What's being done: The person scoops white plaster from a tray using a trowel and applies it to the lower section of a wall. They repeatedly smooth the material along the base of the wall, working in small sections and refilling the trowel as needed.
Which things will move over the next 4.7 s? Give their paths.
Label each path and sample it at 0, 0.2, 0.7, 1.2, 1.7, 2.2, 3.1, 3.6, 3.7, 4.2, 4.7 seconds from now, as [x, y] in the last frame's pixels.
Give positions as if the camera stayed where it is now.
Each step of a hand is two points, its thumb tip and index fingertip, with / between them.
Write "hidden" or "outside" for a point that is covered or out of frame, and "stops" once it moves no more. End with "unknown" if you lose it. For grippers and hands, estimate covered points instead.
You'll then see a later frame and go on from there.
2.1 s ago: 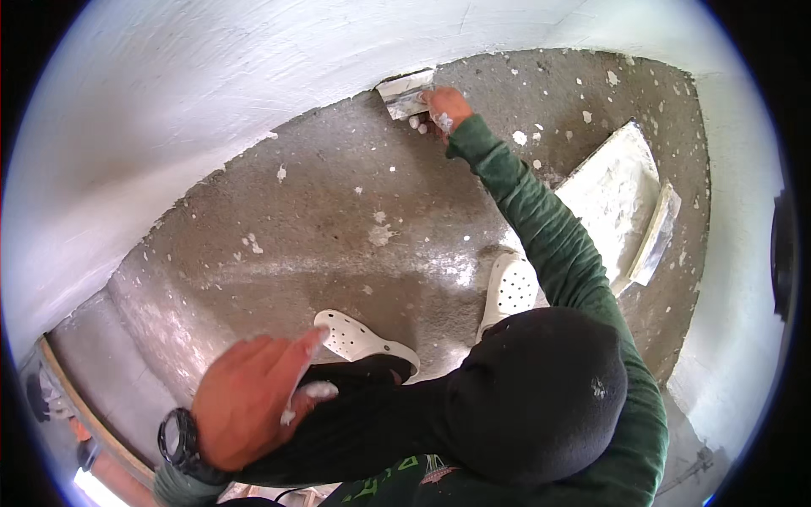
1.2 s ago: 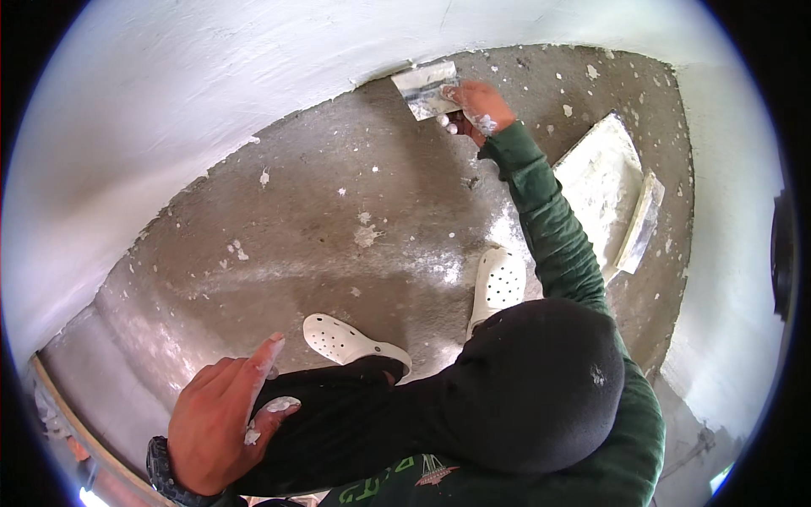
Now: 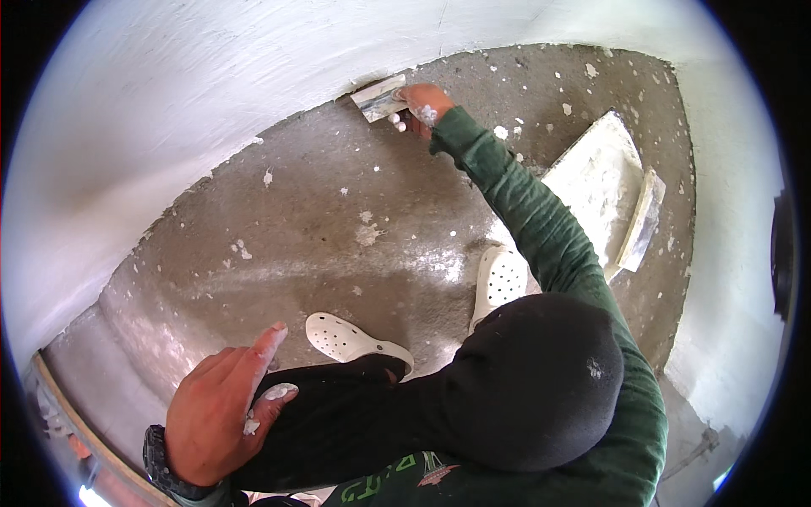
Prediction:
metal putty knife: [381, 99] [380, 81] [444, 90] [492, 63] [510, 48] [465, 40] [583, 405] [638, 427] [634, 390] [554, 304] [397, 228]
tray of white plaster: [597, 196] [597, 196] [597, 196] [597, 196] [597, 196] [597, 196] [620, 217] [591, 257] [572, 254] [434, 337] [352, 358]
left hand: [274, 397]/[277, 331] [282, 403]/[273, 337] [274, 401]/[281, 337] [273, 390]/[282, 326] [291, 379]/[296, 316] [317, 354]/[322, 306] [536, 178]/[531, 169] [499, 218]/[496, 209] [482, 217]/[480, 208] [371, 271]/[368, 257] [319, 301]/[319, 290]
right hand: [398, 98]/[401, 115] [396, 73]/[390, 81] [463, 83]/[454, 95] [518, 55]/[509, 67] [542, 45]/[525, 55] [507, 37]/[480, 45] [586, 421]/[591, 413] [629, 446]/[639, 431] [628, 418]/[638, 403] [566, 334]/[579, 328] [395, 229]/[420, 196]

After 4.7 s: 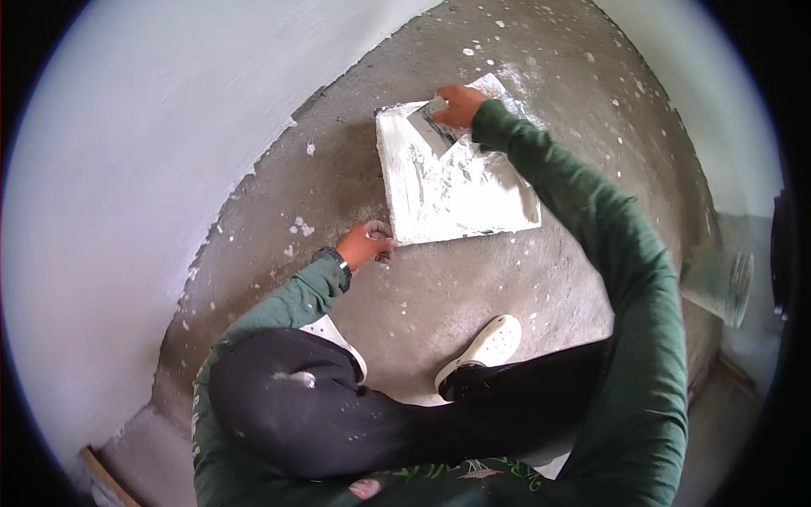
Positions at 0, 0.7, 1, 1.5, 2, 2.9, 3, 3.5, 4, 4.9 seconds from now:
metal putty knife: [433, 124] [424, 149] [410, 150] [424, 164] [353, 107] [332, 81] [314, 94] [314, 105] [338, 94] [308, 133]
tray of white plaster: [456, 174] [429, 164] stops
left hand: [393, 243]/[389, 238] [375, 222]/[376, 217] [355, 219]/[354, 211] [365, 241]/[365, 233] [348, 275]/[350, 270] [340, 286]/[351, 284] [325, 285]/[337, 283] [333, 285]/[345, 284] [328, 283]/[340, 281] [333, 306]/[332, 303]
right hand: [433, 117]/[437, 97] [431, 151]/[440, 146] [415, 155]/[424, 153] [431, 157]/[440, 166] [363, 106]/[367, 108] [338, 75]/[340, 79] [325, 90]/[326, 97] [325, 96]/[330, 99] [348, 90]/[354, 95] [313, 134]/[325, 134]

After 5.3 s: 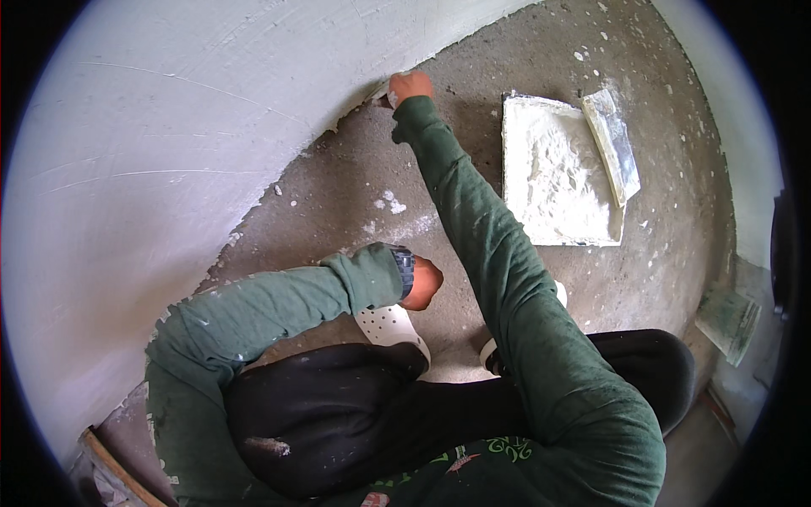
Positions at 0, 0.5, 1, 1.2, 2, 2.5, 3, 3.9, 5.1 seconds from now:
metal putty knife: [379, 91] [379, 107] [408, 86] [436, 87] [558, 116] [541, 143] [526, 159] [516, 142] [357, 110]
left hand: [418, 296]/[411, 290] [420, 303]/[411, 297] [413, 304]/[405, 298] [418, 296]/[411, 293] [435, 289]/[428, 285] [435, 293]/[428, 286] [438, 296]/[433, 289] [425, 306]/[423, 297] [390, 328]/[394, 326]
right hand: [390, 83]/[395, 87] [398, 102]/[401, 107] [419, 78]/[415, 79] [433, 85]/[432, 89] [570, 112]/[581, 105] [550, 129]/[560, 126] [532, 158]/[536, 153] [532, 136]/[521, 130] [359, 118]/[369, 115]

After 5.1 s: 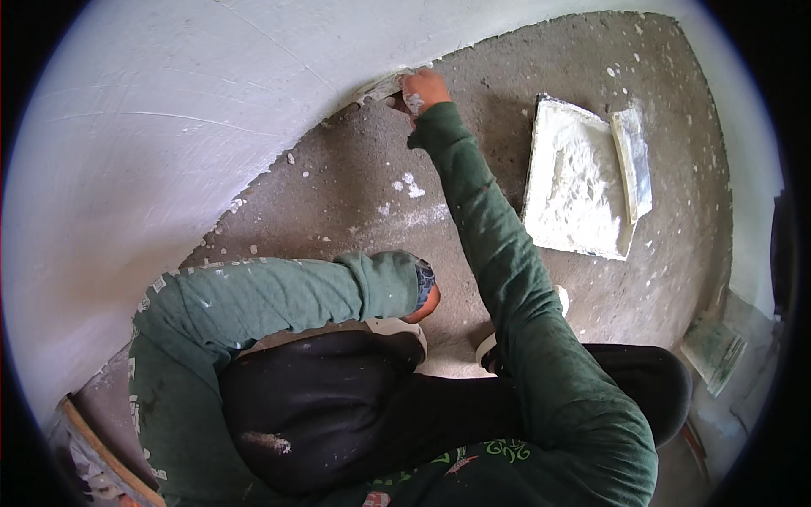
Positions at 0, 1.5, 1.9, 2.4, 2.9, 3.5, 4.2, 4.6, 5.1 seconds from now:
metal putty knife: [384, 86] [361, 110] [353, 119] [345, 121] [322, 120] [359, 122] [393, 98] [370, 89] [349, 121]
right hand: [385, 95]/[395, 93] [374, 105]/[382, 110] [375, 114]/[376, 119] [356, 130]/[362, 127] [346, 116]/[349, 112] [379, 121]/[381, 128] [416, 91]/[411, 96] [391, 77]/[391, 86] [368, 113]/[374, 122]

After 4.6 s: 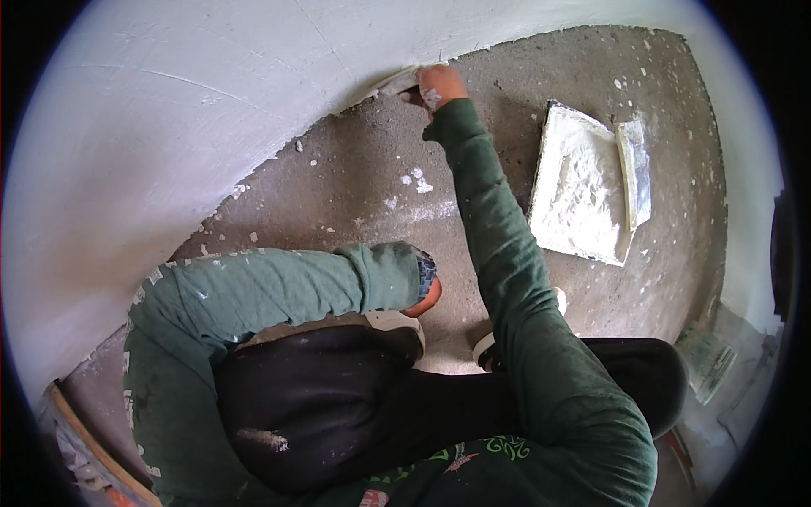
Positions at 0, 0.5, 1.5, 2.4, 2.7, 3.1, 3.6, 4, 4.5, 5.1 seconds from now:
metal putty knife: [400, 81] [375, 110] [432, 78] [626, 11] [642, 49] [644, 84] [556, 162] [502, 172] [484, 205] [460, 215]
tray of white plaster: [582, 185] [582, 185] [582, 185] [582, 185] [582, 185] [571, 177] [531, 217] [501, 232] [487, 232] [487, 232]
left hand: [398, 307]/[405, 307] [401, 303]/[402, 299] [404, 308]/[410, 310] [462, 236]/[455, 227] [516, 219]/[505, 213] [536, 199]/[526, 196] [495, 230]/[486, 217] [462, 233]/[458, 218] [415, 242]/[408, 224] [264, 319]/[264, 296]
right hand: [423, 72]/[421, 80] [395, 104]/[400, 115] [452, 75]/[453, 82] [650, 36]/[635, 48] [623, 50]/[615, 50] [658, 113]/[658, 113] [577, 158]/[599, 159] [508, 146]/[520, 125] [499, 199]/[512, 181] [474, 215]/[483, 206]

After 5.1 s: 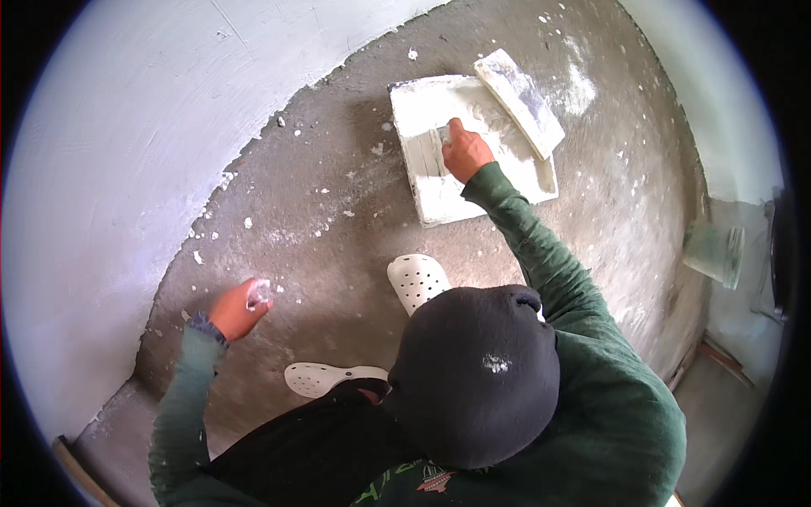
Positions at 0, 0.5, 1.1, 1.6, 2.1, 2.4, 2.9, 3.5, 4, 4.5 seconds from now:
metal putty knife: [437, 147] [439, 133] [312, 104] [318, 89] [326, 86] [337, 78] [292, 120] [278, 120] [301, 115] [292, 95]
left hand: [269, 306]/[263, 284] [230, 336]/[225, 306] [240, 390]/[231, 348] [230, 401]/[225, 359] unknown
right hand: [449, 142]/[454, 132] [448, 127]/[445, 124] [322, 106]/[326, 108] [328, 110]/[334, 99] [332, 79]/[333, 86] [342, 78]/[340, 83] [300, 133]/[305, 119] [289, 134]/[294, 118] [317, 106]/[315, 114] [304, 103]/[304, 99]

